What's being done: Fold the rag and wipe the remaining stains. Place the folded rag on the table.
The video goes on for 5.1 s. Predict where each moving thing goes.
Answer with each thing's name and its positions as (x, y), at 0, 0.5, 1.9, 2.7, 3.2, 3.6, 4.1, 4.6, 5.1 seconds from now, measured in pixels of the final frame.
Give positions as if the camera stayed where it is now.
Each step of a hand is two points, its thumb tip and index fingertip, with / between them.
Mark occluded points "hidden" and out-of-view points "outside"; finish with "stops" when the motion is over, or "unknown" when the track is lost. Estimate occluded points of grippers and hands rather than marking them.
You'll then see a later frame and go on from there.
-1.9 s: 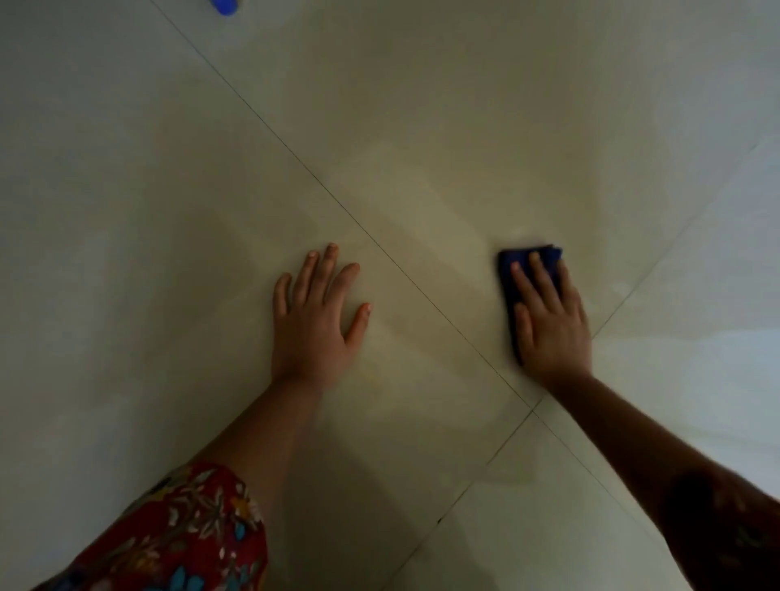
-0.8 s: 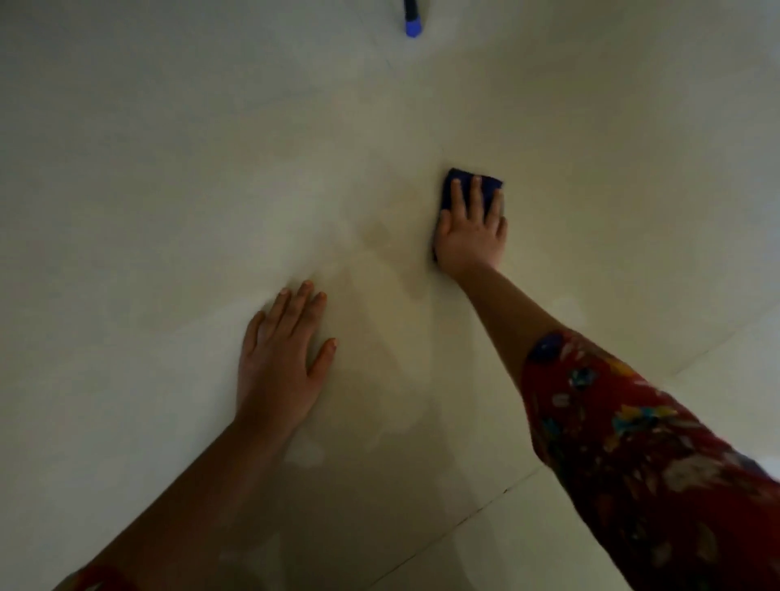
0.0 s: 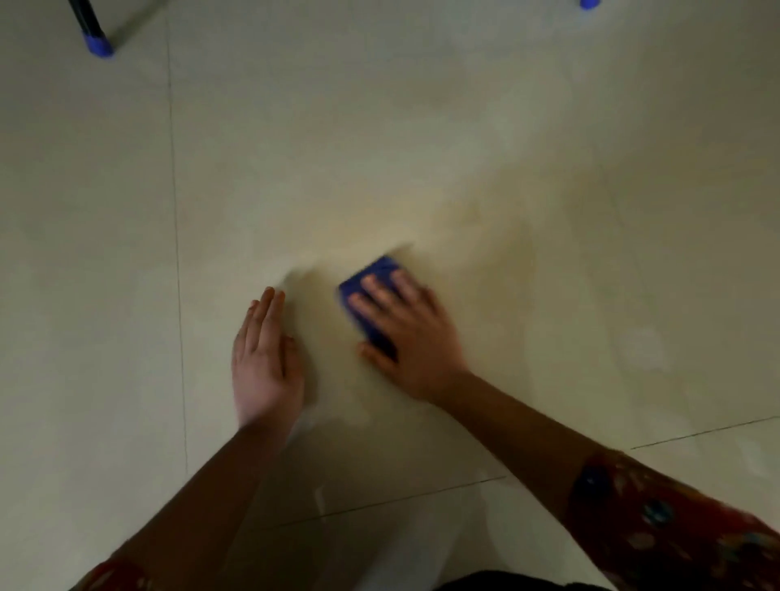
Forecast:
blue cloth rag: (381, 305) (443, 335) hidden hidden hidden hidden hidden hidden hidden
left hand: (287, 334)/(278, 294) (339, 371)/(350, 331) unknown
right hand: (366, 341)/(360, 295) (428, 377)/(428, 329) unknown

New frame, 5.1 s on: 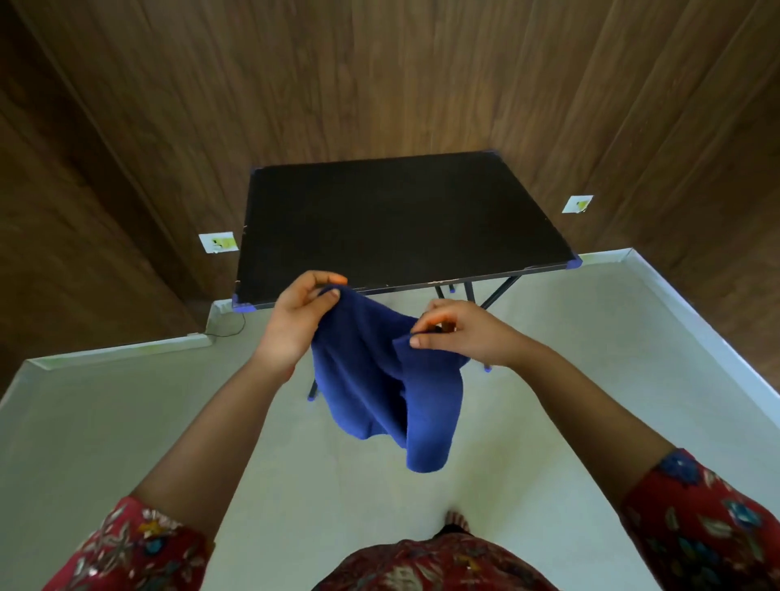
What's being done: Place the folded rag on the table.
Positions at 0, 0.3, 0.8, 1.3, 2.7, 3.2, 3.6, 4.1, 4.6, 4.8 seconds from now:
blue cloth rag: (390, 374) (367, 350) (407, 368) (420, 346) (426, 365) (410, 328) (376, 389) (377, 372) (401, 341) (379, 351)
left hand: (334, 291)/(347, 282) (336, 291)/(358, 291) (394, 310)/(387, 317) (383, 288)/(382, 307) (374, 293)/(391, 292) (383, 365)/(388, 332) (368, 337)/(368, 333) (369, 374)/(360, 333) (368, 293)/(369, 283) (359, 294)/(357, 291)
right hand: (412, 341)/(408, 343) (388, 309)/(384, 310) (395, 297)/(408, 290) (443, 283)/(468, 303) (396, 326)/(390, 311) (410, 239)/(406, 242) (414, 339)/(394, 354) (392, 364)/(412, 318) (436, 328)/(423, 303) (411, 350)/(400, 329)

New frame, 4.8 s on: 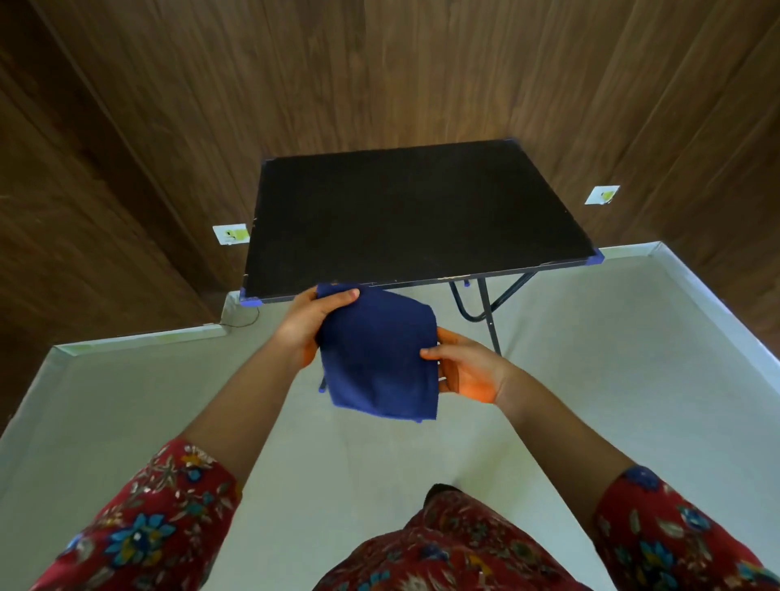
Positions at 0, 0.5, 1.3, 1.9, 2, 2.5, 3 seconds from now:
blue cloth rag: (380, 353) (390, 272) (406, 236) (391, 218) (388, 212) (394, 216) (396, 227)
left hand: (360, 294)/(358, 290) (382, 241)/(402, 253) (390, 248)/(389, 228) (365, 212)/(371, 225) (359, 208)/(380, 221) (379, 228)/(372, 216) (384, 240)/(367, 230)
right hand: (414, 353)/(403, 330) (421, 231)/(403, 235) (424, 223)/(425, 217) (405, 205)/(394, 197) (406, 197)/(393, 190) (420, 221)/(417, 204) (423, 236)/(417, 222)

